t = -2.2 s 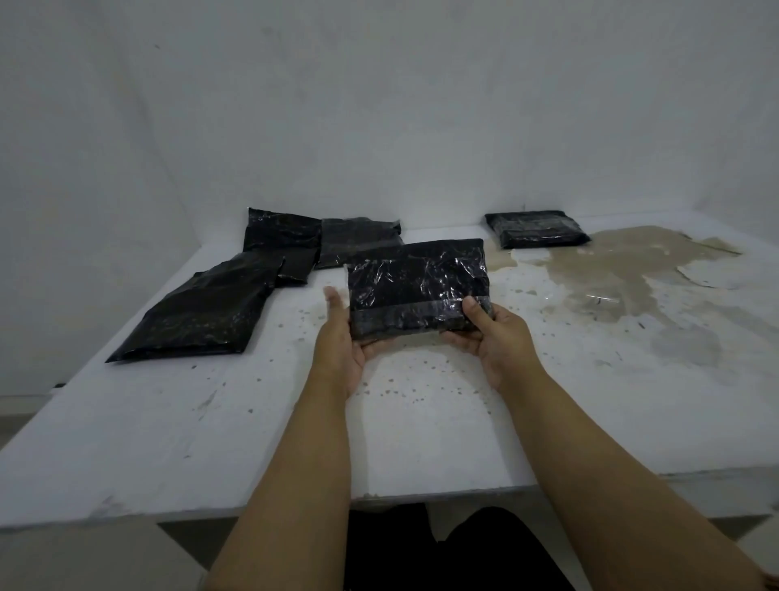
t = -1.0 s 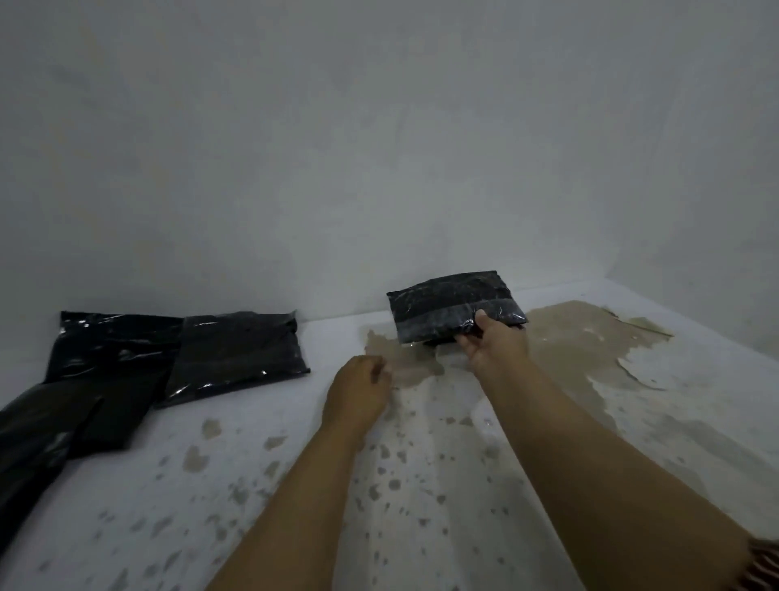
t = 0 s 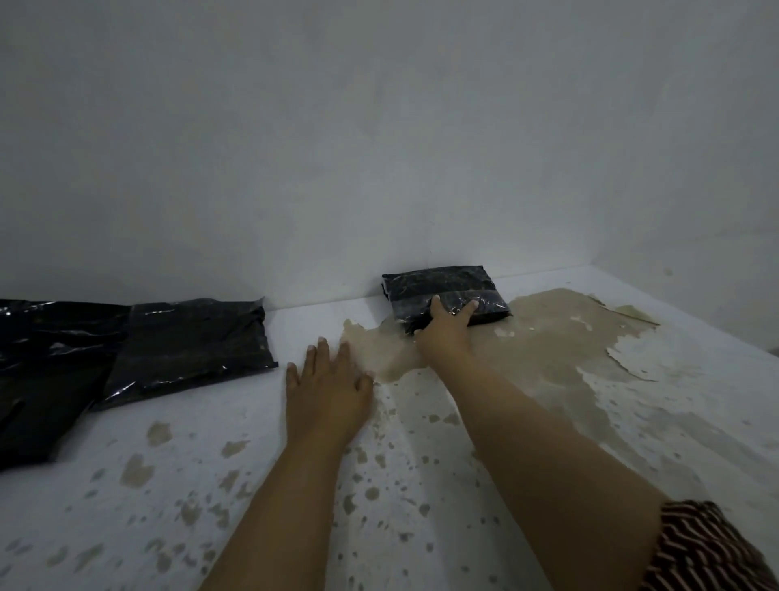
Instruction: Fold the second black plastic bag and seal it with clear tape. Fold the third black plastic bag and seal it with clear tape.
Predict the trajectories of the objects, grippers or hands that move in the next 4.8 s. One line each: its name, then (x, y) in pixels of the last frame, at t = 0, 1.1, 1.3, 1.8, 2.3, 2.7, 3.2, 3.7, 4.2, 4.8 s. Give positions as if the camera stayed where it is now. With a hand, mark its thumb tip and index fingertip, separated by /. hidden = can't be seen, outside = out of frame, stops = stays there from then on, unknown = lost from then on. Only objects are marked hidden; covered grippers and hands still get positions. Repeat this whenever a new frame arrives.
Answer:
black plastic bag with flap: outside outside outside outside outside outside (155, 479) (211, 510) (213, 508) (208, 500)
left hand: (363, 368)/(340, 334) outside/(142, 556) outside outside outside outside outside outside outside outside
right hand: (426, 334)/(437, 293) (263, 480)/(235, 485) (135, 556)/(103, 559) outside outside outside outside/(104, 558) outside/(129, 541) outside/(143, 537) (184, 457)/(163, 441)

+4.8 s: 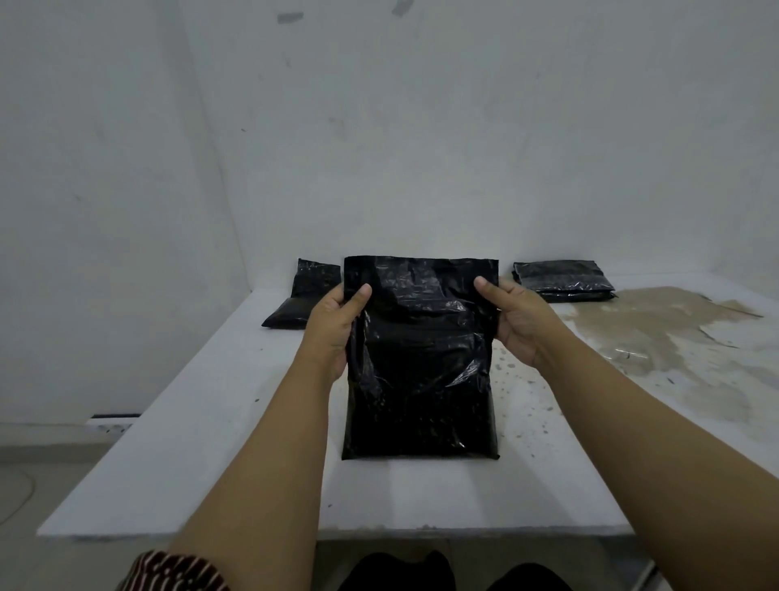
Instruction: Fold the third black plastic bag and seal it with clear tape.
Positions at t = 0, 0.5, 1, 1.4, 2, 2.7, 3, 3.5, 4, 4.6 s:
black plastic bag with flap: (421, 359) (419, 357) (419, 354) (422, 353) (426, 357) (421, 363) (422, 367) (412, 388) (405, 401) (406, 394)
left hand: (369, 287)/(376, 279) (369, 277)/(370, 266) (371, 268)/(371, 263) (377, 266)/(377, 261) (390, 341)/(388, 336) (369, 326)/(371, 314) (373, 322)/(366, 317) (364, 359)/(363, 355) (368, 357)/(363, 373) (361, 355)/(354, 364)
right hand: (474, 281)/(464, 279) (468, 266)/(468, 262) (463, 262)/(462, 259) (436, 260)/(434, 243) (438, 273)/(434, 271) (441, 288)/(437, 287) (444, 293)/(437, 293) (433, 348)/(426, 347) (427, 379)/(422, 373) (435, 381)/(405, 357)

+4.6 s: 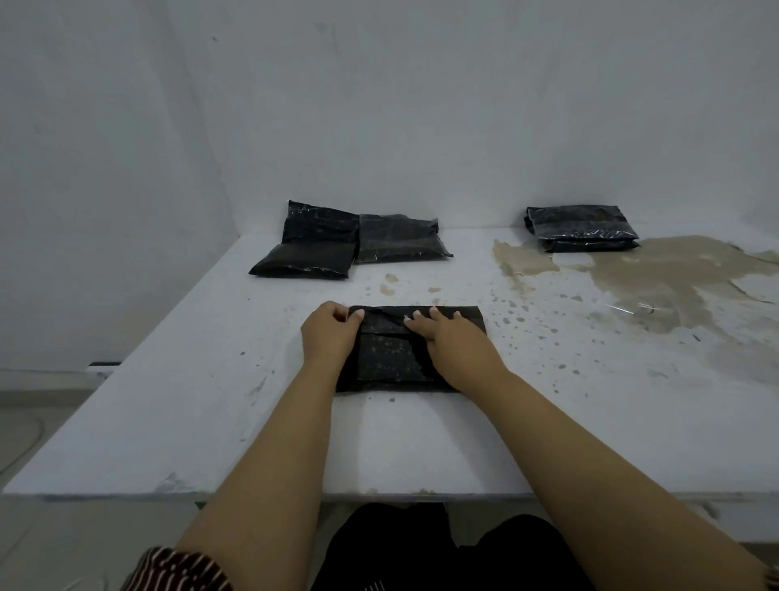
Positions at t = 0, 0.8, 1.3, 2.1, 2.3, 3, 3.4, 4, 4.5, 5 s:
black plastic bag with flap: (405, 349) (408, 351) (425, 350) (433, 331) (432, 332) (436, 333) (433, 333) (436, 334) (437, 331) (508, 323)
left hand: (357, 307)/(349, 316) (386, 305)/(396, 272) (410, 346)/(448, 315) (476, 369)/(461, 303) (475, 368)/(461, 302) (392, 307)/(391, 313) (362, 314)/(341, 301) (370, 323)/(359, 304) (477, 375)/(457, 307) (526, 371)/(500, 305)
right hand: (437, 336)/(405, 309) (425, 343)/(401, 331) (485, 318)/(470, 311) (483, 304)/(483, 293) (487, 293)/(491, 297) (461, 303)/(475, 307) (465, 303)/(481, 310) (485, 309)/(490, 307) (496, 312)/(500, 307) (591, 315)/(578, 305)

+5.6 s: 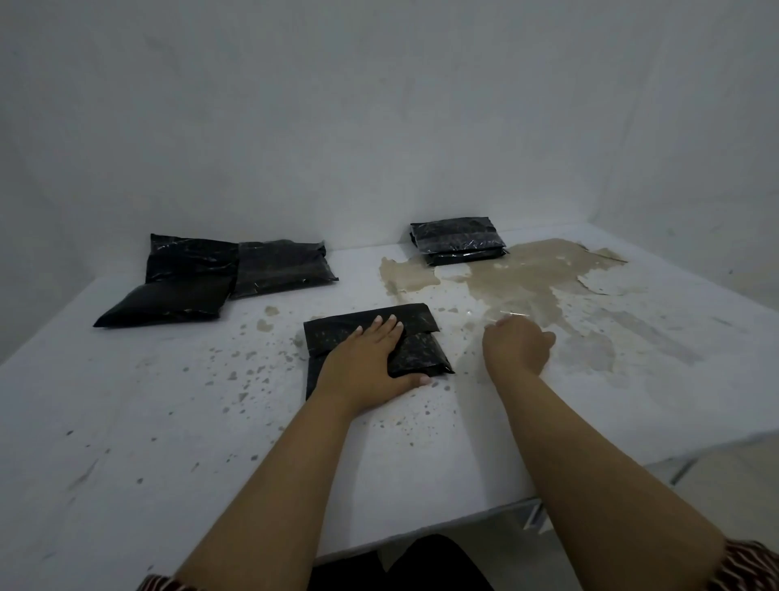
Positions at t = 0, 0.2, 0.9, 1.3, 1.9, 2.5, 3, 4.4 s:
clear tape strip: (511, 314) (512, 317) (505, 312) (505, 311) (383, 290) (394, 318) (374, 330) (352, 308)
left hand: (430, 375)/(402, 315) (430, 375)/(402, 316) (419, 386)/(408, 328) (400, 403)/(391, 343) (357, 343)/(379, 344) (335, 313)/(345, 320) (323, 305)/(318, 316) (283, 302)/(288, 312)
right hand: (499, 325)/(504, 330) (491, 318)/(500, 328) (484, 324)/(473, 323) (474, 320)/(464, 321) (383, 280)/(370, 280) (376, 306)/(355, 295) (377, 340)/(381, 331) (417, 335)/(416, 338)

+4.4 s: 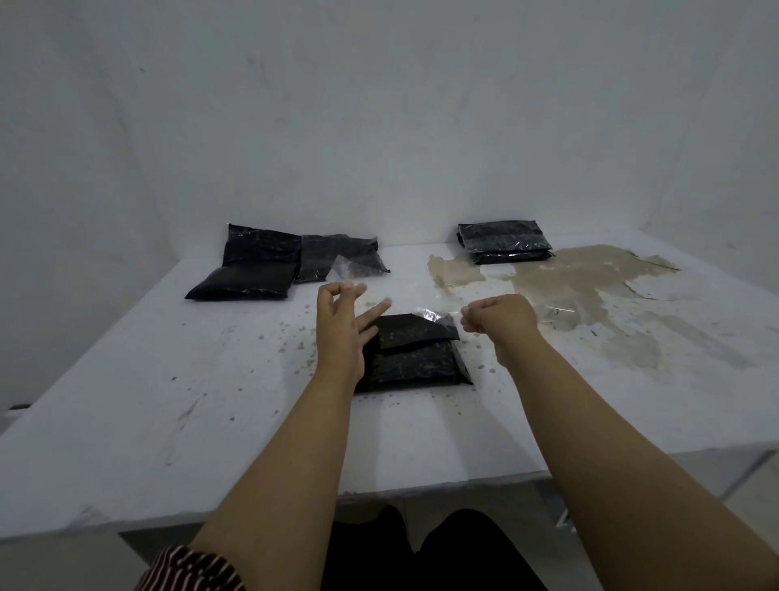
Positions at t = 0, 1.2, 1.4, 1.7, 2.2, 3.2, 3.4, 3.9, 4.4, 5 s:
black plastic bag with flap: (404, 352) (404, 352) (404, 352) (404, 352) (404, 352) (404, 352) (404, 352) (404, 352) (400, 350) (389, 345)
clear tape strip: (402, 299) (395, 319) (396, 320) (393, 320) (393, 330) (394, 345) (394, 345) (413, 343) (421, 343) (392, 341)
left hand: (355, 280)/(358, 289) (316, 304)/(323, 308) (317, 308)/(323, 322) (318, 311)/(326, 327) (317, 339)/(319, 354) (313, 351)/(318, 366) (314, 350)/(313, 363) (419, 344)/(423, 322) (412, 326)/(385, 300) (429, 307)/(401, 307)
right hand: (467, 320)/(467, 321) (457, 310)/(460, 312) (466, 298)/(465, 307) (465, 301)/(465, 301) (462, 312)/(474, 308) (459, 330)/(465, 324) (459, 330)/(466, 326) (455, 327)/(467, 326) (466, 331)/(470, 327) (478, 332)/(468, 319)

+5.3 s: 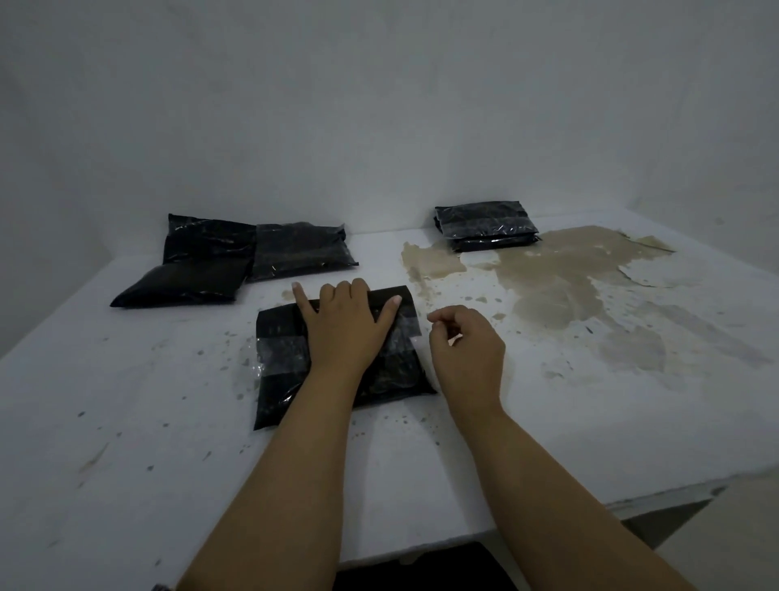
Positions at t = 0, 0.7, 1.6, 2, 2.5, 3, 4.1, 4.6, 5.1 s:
black plastic bag with flap: (341, 355) (339, 345) (341, 302) (338, 303) (339, 304) (340, 302) (341, 303) (343, 306) (360, 295)
clear tape strip: (344, 347) (335, 341) (351, 293) (343, 300) (342, 300) (342, 299) (343, 298) (345, 298) (363, 291)
left hand: (394, 295)/(361, 305) (389, 282)/(357, 287) (357, 286)/(328, 245) (328, 307)/(275, 282) (287, 297)/(299, 300) (284, 303)/(281, 301) (342, 302)/(297, 302) (276, 295)/(294, 311) (300, 282)/(315, 321)
right hand: (445, 326)/(431, 318) (404, 327)/(405, 311) (395, 300)/(377, 302) (390, 303)/(380, 293) (391, 301)/(379, 295) (398, 298)/(389, 289) (384, 293)/(384, 299) (404, 296)/(387, 311) (420, 284)/(415, 283)

